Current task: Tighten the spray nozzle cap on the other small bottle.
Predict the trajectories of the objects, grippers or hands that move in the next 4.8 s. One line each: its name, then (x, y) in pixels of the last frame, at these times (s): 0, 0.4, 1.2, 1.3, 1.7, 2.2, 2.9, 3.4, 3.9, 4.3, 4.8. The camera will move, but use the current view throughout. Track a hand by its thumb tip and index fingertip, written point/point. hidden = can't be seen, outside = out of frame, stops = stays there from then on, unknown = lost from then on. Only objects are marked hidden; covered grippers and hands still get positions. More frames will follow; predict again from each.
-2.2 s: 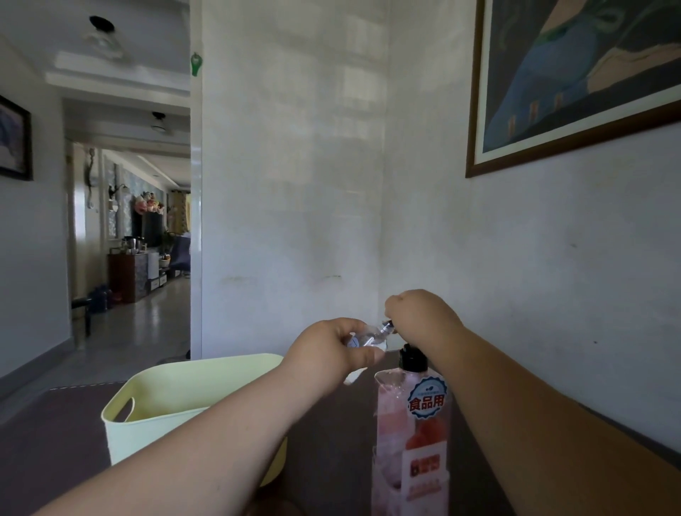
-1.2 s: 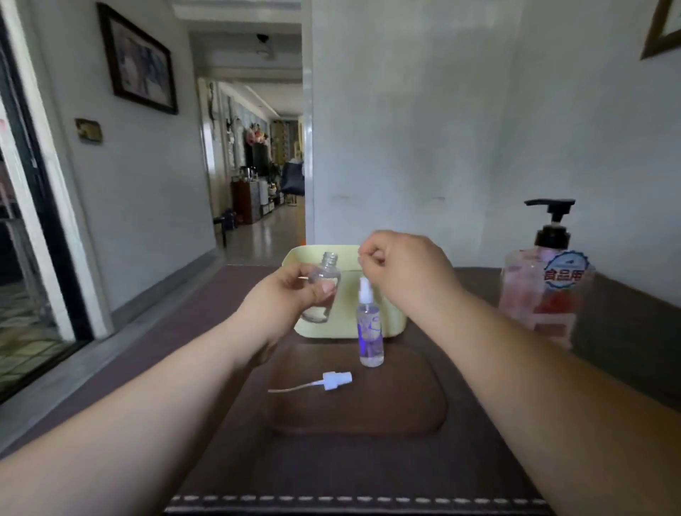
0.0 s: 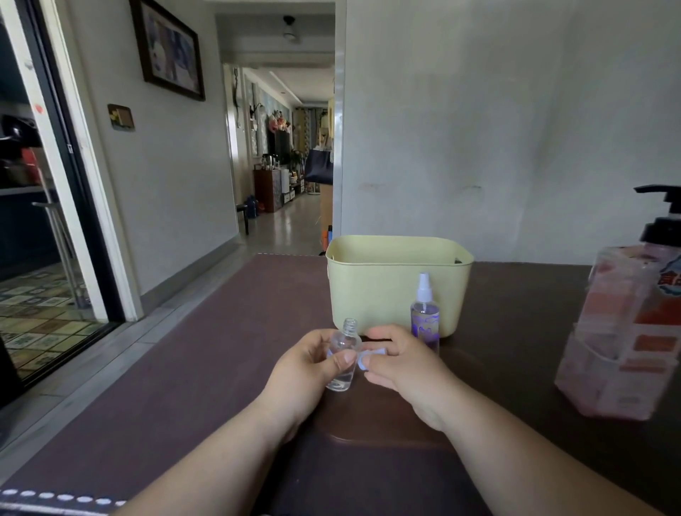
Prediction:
white spray nozzle cap: (369, 357) (387, 279) (354, 320) (358, 321) (360, 321) (360, 324) (367, 326) stops
left hand: (354, 352)/(351, 337) (345, 354)/(341, 334) (350, 362)/(350, 329) (351, 361)/(352, 329) (355, 362)/(354, 331) (357, 362)/(354, 330) (359, 367)/(358, 335) stops
right hand: (361, 359)/(364, 335) (380, 275)/(376, 272) (345, 320)/(344, 326) (350, 323)/(348, 328) (350, 329)/(353, 324) (360, 329)/(350, 325) (358, 336)/(355, 321) (358, 336)/(354, 331) (358, 338)/(349, 333) (358, 339)/(353, 328) (359, 337)/(352, 335)

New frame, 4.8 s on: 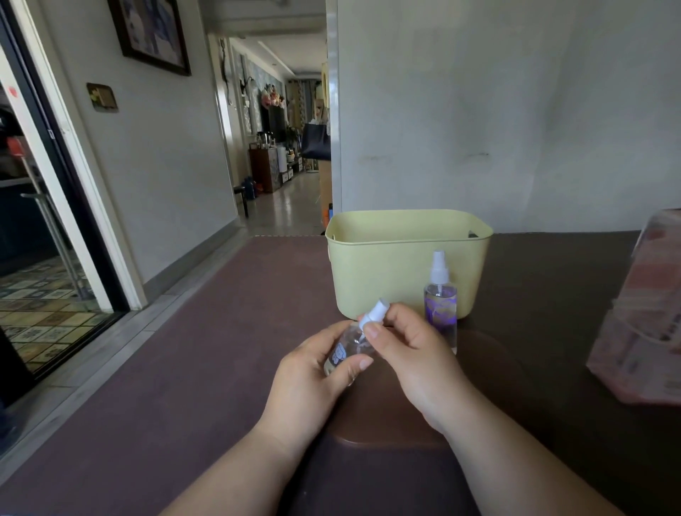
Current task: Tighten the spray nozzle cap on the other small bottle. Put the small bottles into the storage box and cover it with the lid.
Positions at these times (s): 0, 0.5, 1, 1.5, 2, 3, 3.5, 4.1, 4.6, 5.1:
small clear bottle: (349, 347) (349, 346) (408, 186) hidden hidden hidden hidden hidden hidden hidden
white spray nozzle cap: (373, 315) (370, 313) (416, 135) hidden hidden hidden hidden hidden hidden hidden
small purple spray bottle: (441, 303) (441, 303) (441, 303) (441, 303) (441, 303) (441, 303) (443, 207) hidden hidden hidden
left hand: (369, 361)/(363, 325) (367, 356)/(363, 326) (423, 165)/(414, 170) (442, 259)/(429, 268) (426, 268)/(423, 273) (450, 230)/(442, 229) (466, 229)/(447, 206) (407, 266)/(396, 275) (413, 273)/(411, 275) (431, 209)/(426, 202)
right hand: (367, 326)/(358, 323) (362, 325)/(354, 321) (485, 186)/(477, 182) (468, 230)/(457, 226) (468, 228)/(458, 211) (471, 227)/(465, 208) (470, 229)/(467, 211) (475, 227)/(471, 205) (472, 226)/(469, 207) (463, 227)/(456, 220)

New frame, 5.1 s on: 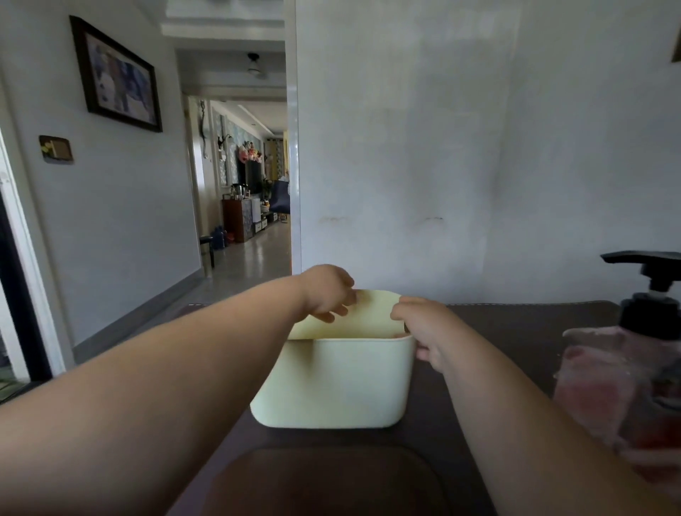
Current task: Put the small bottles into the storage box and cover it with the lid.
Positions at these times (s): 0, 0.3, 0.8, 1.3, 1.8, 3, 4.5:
pale green storage box: (338, 367) (338, 367) (338, 367) (338, 367) (338, 367) (329, 361) (317, 326)
brown box lid: (325, 484) (325, 484) (325, 484) (322, 405) (331, 285) (330, 305) (326, 281)
left hand: (355, 297)/(354, 286) (314, 287)/(312, 270) (245, 512)/(212, 480) (197, 465)/(194, 407) (251, 270)/(255, 261) (267, 295)/(266, 287) (388, 323)/(371, 297)
right hand: (390, 318)/(385, 308) (402, 330)/(409, 319) (408, 508)/(440, 448) (424, 440)/(428, 393) (399, 274)/(403, 255) (383, 294)/(388, 282) (416, 304)/(419, 282)

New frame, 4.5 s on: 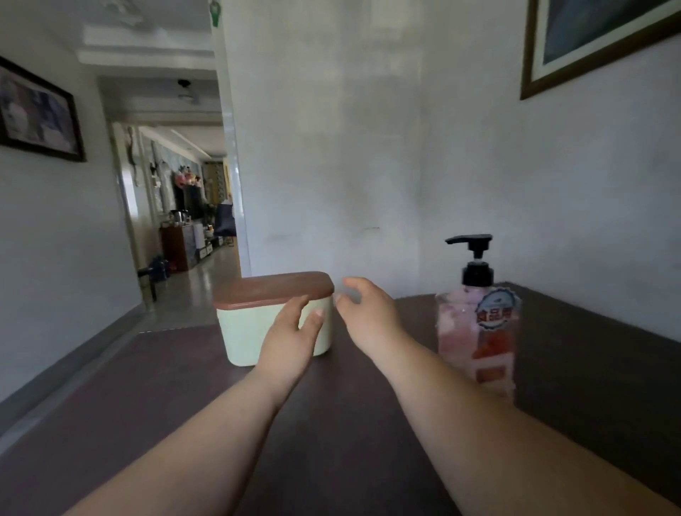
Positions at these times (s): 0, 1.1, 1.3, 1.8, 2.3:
pink hand soap pump bottle: (479, 335) (421, 329) (393, 314) (363, 293) (364, 292)
left hand: (320, 307)/(309, 292) (423, 329)/(420, 306) (392, 309)/(392, 293) (360, 289)/(353, 280) (357, 288)/(342, 283)
right hand: (342, 292)/(345, 276) (448, 308)/(433, 307) (411, 291)/(404, 292) (375, 277)/(370, 279) (374, 278)/(380, 274)

